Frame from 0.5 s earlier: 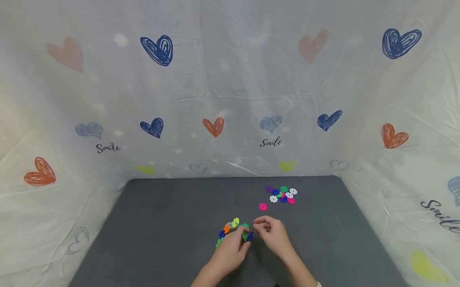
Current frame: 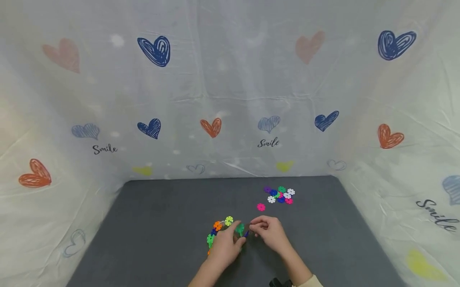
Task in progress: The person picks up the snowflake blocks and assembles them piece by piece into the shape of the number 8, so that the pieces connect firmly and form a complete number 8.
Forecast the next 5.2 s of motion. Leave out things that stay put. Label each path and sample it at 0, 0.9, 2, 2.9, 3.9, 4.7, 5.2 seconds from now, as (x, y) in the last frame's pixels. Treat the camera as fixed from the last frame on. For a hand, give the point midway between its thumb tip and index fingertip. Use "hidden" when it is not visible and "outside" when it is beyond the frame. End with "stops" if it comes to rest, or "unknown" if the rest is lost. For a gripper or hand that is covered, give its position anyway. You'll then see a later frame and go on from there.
multicolored snowflake block ring assembly: (226, 235) (229, 255) (226, 251) (227, 252) (228, 253) stops
pink snowflake block: (261, 207) (261, 208) (247, 222) (235, 214) (235, 215) (237, 214) (240, 217)
light green snowflake block: (277, 195) (277, 195) (277, 195) (274, 196) hidden (282, 221) (249, 214)
left hand: (241, 230) (237, 229) (236, 229) (235, 219) (233, 220) (236, 218) (238, 223)
right hand: (249, 225) (259, 209) (245, 221) (270, 202) (272, 209) (279, 222) (246, 213)

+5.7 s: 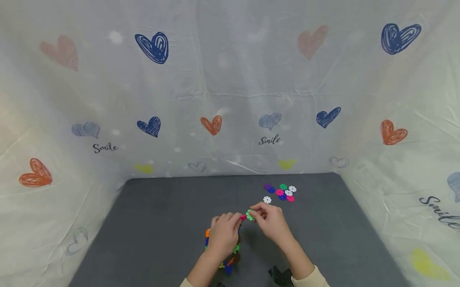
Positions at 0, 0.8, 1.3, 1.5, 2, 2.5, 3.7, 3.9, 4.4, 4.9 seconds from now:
multicolored snowflake block ring assembly: (225, 248) (230, 254) (230, 253) (228, 253) (228, 255) (229, 254) stops
white snowflake block: (267, 199) (267, 199) (267, 200) (267, 200) (265, 205) (253, 217) (253, 211) stops
right hand: (247, 213) (248, 213) (264, 200) (264, 203) (263, 207) (249, 219) (254, 213) stops

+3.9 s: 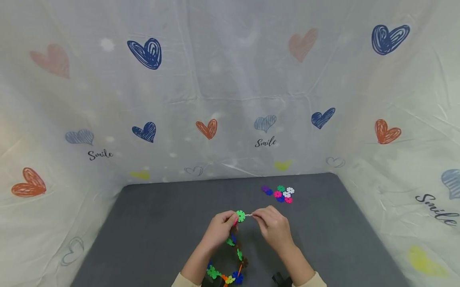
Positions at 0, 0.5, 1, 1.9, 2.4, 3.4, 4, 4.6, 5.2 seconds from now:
pink snowflake block: (288, 200) (288, 200) (288, 200) (288, 200) (289, 200) (253, 211) (253, 212) (243, 216) (237, 207)
white snowflake block: (290, 191) (290, 191) (290, 191) (290, 191) (290, 191) (290, 191) (290, 191) (290, 190) (257, 198)
left hand: (237, 221) (238, 220) (238, 219) (239, 219) (235, 215) (240, 217) (239, 219) (240, 215) (235, 205)
right hand: (251, 217) (252, 215) (253, 214) (250, 215) (289, 199) (253, 210) (257, 203) (290, 188) (259, 200)

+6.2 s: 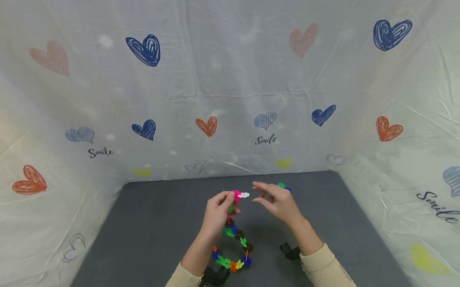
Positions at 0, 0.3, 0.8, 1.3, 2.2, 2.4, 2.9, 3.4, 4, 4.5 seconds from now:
multicolored snowflake block ring assembly: (232, 243) (233, 239) (237, 236) (238, 234) (241, 232) (243, 234) (242, 235) (245, 227) (236, 214) (236, 236)
pink snowflake block: hidden (226, 215) (230, 219) hidden hidden hidden hidden (245, 230) (229, 217) (229, 219)
light green snowflake block: (231, 209) (225, 207) (229, 210) hidden hidden hidden hidden (242, 220) (222, 211) (223, 213)
pink snowflake block: (236, 196) (230, 193) (233, 195) (235, 197) (239, 199) (242, 200) (241, 201) (245, 205) (218, 196) (220, 198)
white snowflake block: (244, 195) (237, 190) (240, 192) (242, 196) (246, 198) (249, 198) (249, 200) (248, 199) (219, 188) (223, 192)
white snowflake block: hidden (282, 201) (267, 195) (252, 195) (256, 197) (257, 194) (258, 197) (254, 193) (222, 181) (227, 186)
left hand: (235, 195) (228, 194) (233, 196) (235, 197) (239, 199) (240, 200) (241, 201) (242, 196) (216, 191) (218, 195)
right hand: (257, 191) (283, 194) (267, 198) (251, 196) (255, 200) (255, 198) (256, 199) (252, 190) (247, 207) (246, 229)

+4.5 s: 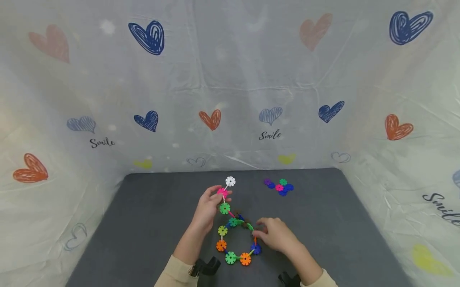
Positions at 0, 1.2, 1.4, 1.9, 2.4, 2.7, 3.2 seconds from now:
multicolored snowflake block ring assembly: (237, 231) (242, 228) (243, 223) (248, 219) (249, 215) stops
pink snowflake block: (231, 214) (250, 202) (251, 195) stops
light green snowflake block: (225, 208) (250, 194) (252, 186) (251, 185) (254, 185) stops
white snowflake block: (224, 200) (255, 190) (259, 184) (258, 182) (261, 182) stops
pink snowflake block: (223, 193) (260, 187) (264, 181) (265, 179) (267, 178) (270, 179) (272, 178)
white snowflake block: (226, 187) (266, 188) (270, 183) (271, 181) hidden hidden hidden
white snowflake block: (230, 182) (273, 189) (277, 186) (278, 185) (279, 183) stops
left hand: (221, 190) (238, 207) (241, 203) (242, 201) stops
right hand: (247, 225) (247, 196) (249, 189) (249, 187) (252, 188) stops

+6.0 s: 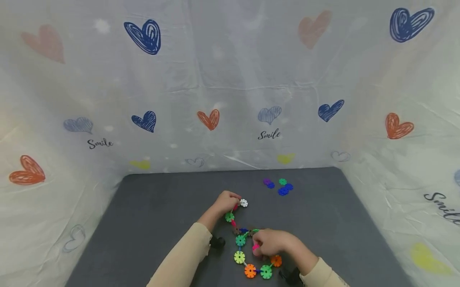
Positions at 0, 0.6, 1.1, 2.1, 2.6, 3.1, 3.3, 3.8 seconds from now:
multicolored snowflake block ring assembly: (248, 243) (260, 224) (256, 233) (257, 236) (257, 236) (260, 238) (263, 236) (265, 237)
pink snowflake block: (234, 224) (250, 228) (245, 240) (246, 240) stops
light green snowflake block: (229, 217) (242, 230) (236, 239) (237, 239) (238, 240) stops
white snowflake block: hidden (237, 225) (232, 233) (234, 232) (234, 232) (236, 236) stops
pink snowflake block: (235, 206) (231, 221) (228, 227) (231, 226) (231, 226) (232, 229) stops
white snowflake block: (244, 203) (231, 207) (234, 213) (235, 211) (234, 212) (236, 215) (232, 216) (231, 215)
pink snowflake block: (256, 247) (250, 203) (240, 208) (242, 208) (241, 209) (242, 211) (236, 211) (235, 211)
left hand: (239, 202) (230, 209) (232, 214) stops
right hand: (257, 250) (249, 209) (238, 209) (240, 211) (238, 210) (250, 201) (272, 189) (282, 190)

